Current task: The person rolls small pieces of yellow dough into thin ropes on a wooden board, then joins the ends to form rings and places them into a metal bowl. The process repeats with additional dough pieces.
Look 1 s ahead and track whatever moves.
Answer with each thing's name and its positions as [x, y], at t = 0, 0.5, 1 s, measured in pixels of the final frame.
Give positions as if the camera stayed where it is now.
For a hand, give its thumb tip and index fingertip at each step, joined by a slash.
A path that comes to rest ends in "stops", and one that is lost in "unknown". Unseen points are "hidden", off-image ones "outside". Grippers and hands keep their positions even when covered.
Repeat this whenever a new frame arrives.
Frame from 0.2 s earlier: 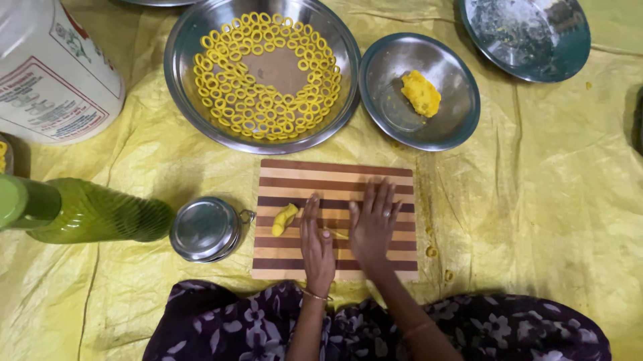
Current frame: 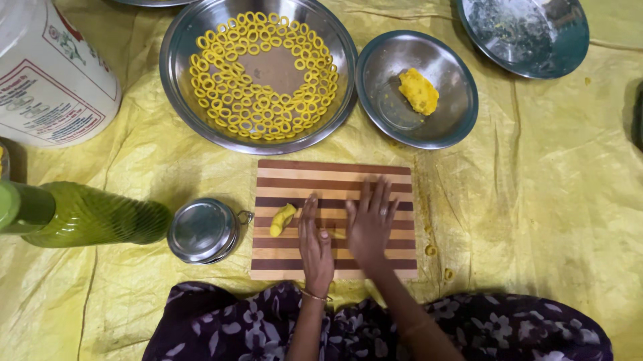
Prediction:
thin yellow dough rope: [341, 236] [352, 241] [364, 246]
right hand: [351, 199]/[370, 177] [338, 200]/[358, 176] [319, 207]/[330, 178]

